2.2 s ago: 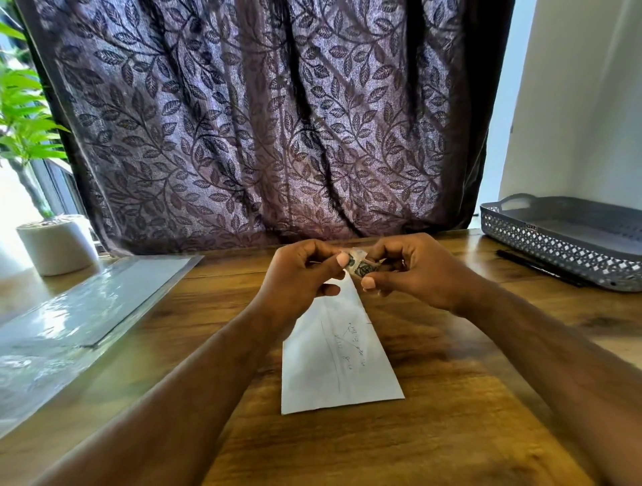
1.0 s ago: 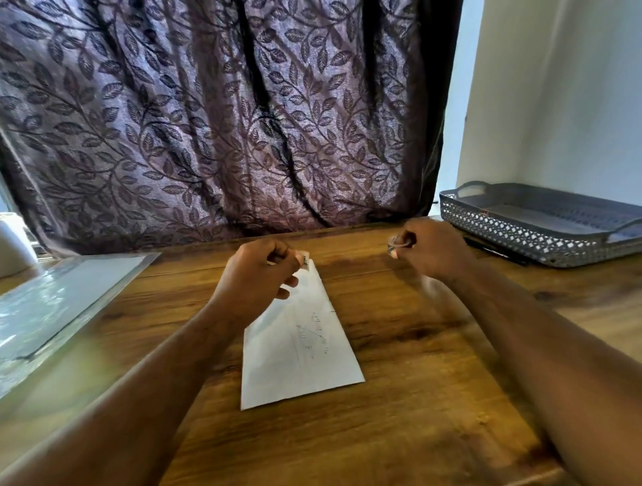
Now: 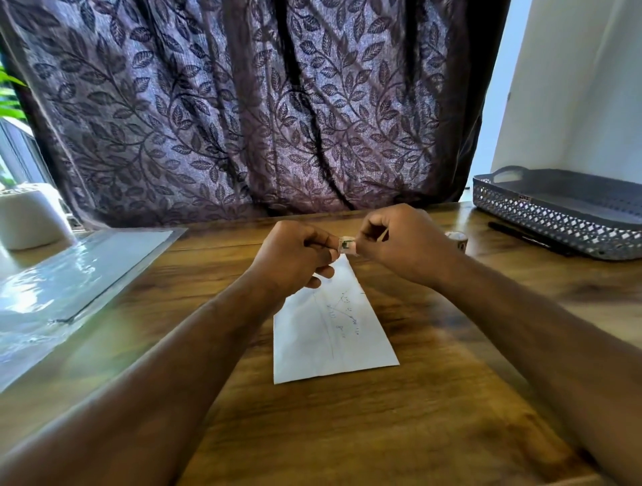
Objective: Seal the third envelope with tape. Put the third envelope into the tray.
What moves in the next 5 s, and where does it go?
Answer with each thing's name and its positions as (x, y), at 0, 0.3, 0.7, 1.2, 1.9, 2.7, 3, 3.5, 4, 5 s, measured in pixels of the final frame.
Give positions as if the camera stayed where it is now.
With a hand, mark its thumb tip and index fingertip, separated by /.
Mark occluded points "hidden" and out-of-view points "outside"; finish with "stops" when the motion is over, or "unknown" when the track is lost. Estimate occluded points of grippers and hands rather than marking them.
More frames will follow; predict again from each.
white envelope: (329, 321) (329, 321) (329, 321) (329, 321) (329, 321) (329, 321) (329, 321) (319, 310) (304, 292) (335, 251)
small piece of patterned tape: (347, 245) (347, 244) (295, 343) (288, 365) (289, 372) (291, 372) (288, 367) (288, 367) (244, 338) (244, 242)
left hand: (331, 252)/(340, 253) (318, 248)/(327, 238) (288, 302)/(308, 293) (284, 322)/(309, 297) (282, 352)/(320, 303) (283, 367)/(324, 305) (275, 354)/(317, 305) (288, 269)/(264, 294) (288, 272)/(287, 271) (262, 269)/(265, 247)
right hand: (351, 243)/(357, 247) (351, 238)/(356, 248) (291, 340)/(303, 342) (281, 358)/(294, 361) (279, 361)/(299, 366) (296, 366)/(316, 345) (308, 343)/(321, 338) (330, 309)/(334, 266) (343, 257)/(349, 233) (403, 222)/(404, 224)

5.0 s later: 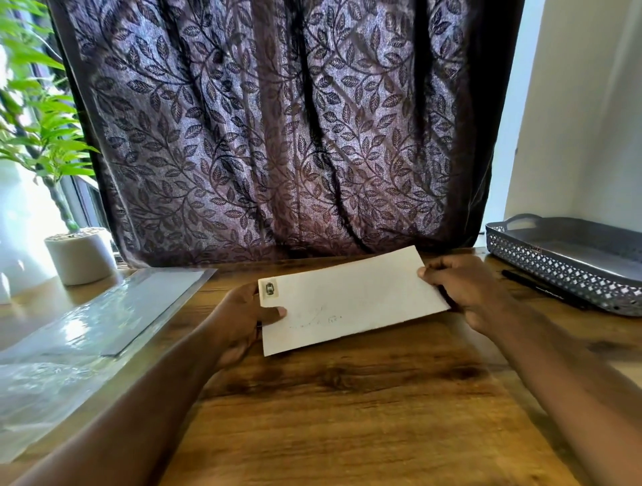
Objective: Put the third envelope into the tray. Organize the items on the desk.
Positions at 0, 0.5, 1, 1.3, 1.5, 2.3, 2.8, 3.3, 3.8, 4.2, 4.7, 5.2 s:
white envelope: (351, 301) (372, 290) outside (620, 239) (598, 245) (632, 260) stops
patterned tape roll: (466, 290) (466, 290) (466, 290) (466, 290) (466, 290) (466, 290) (464, 288) (487, 291) (526, 312) (519, 314) (529, 323) (587, 329)
small piece of patterned tape: (270, 289) (293, 260) (582, 186) hidden hidden hidden (537, 245) stops
black pen: (544, 289) (544, 289) (544, 289) (544, 289) (544, 289) (544, 289) (506, 286) (555, 325) outside outside outside outside
left hand: (284, 313)/(288, 291) (277, 271)/(291, 278) (456, 308)/(462, 306) (472, 328)/(478, 325) (475, 328)/(483, 326) (467, 306)/(457, 283) (486, 287)/(447, 262) (500, 296)/(488, 277) (542, 327)/(528, 299) (533, 332)/(522, 299) (534, 339)/(534, 304) (597, 352)/(600, 314)
right hand: (415, 272)/(417, 274) (449, 293)/(446, 283) outside outside outside (551, 251)/(544, 258) (525, 288)/(518, 280) (570, 328)/(564, 320) outside outside outside outside/(630, 313)

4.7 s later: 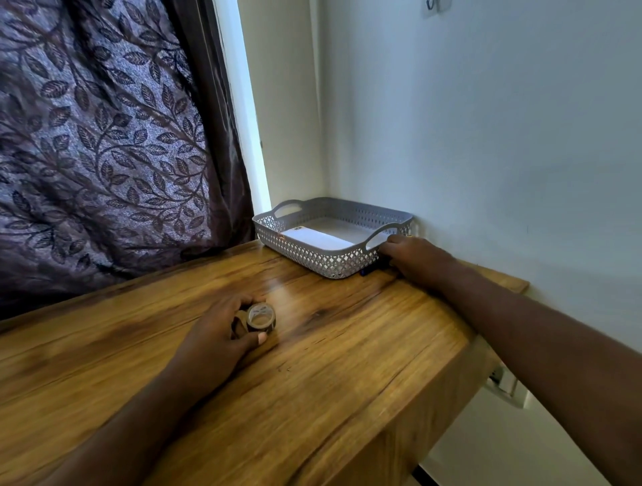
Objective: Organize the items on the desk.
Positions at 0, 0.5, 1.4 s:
patterned tape roll: (261, 318) (292, 312) (391, 265)
left hand: (263, 334)/(261, 298) (299, 331)/(295, 296) (322, 331)/(319, 291)
right hand: (388, 264)/(376, 254) (331, 323)/(323, 284) (381, 269)/(397, 265)

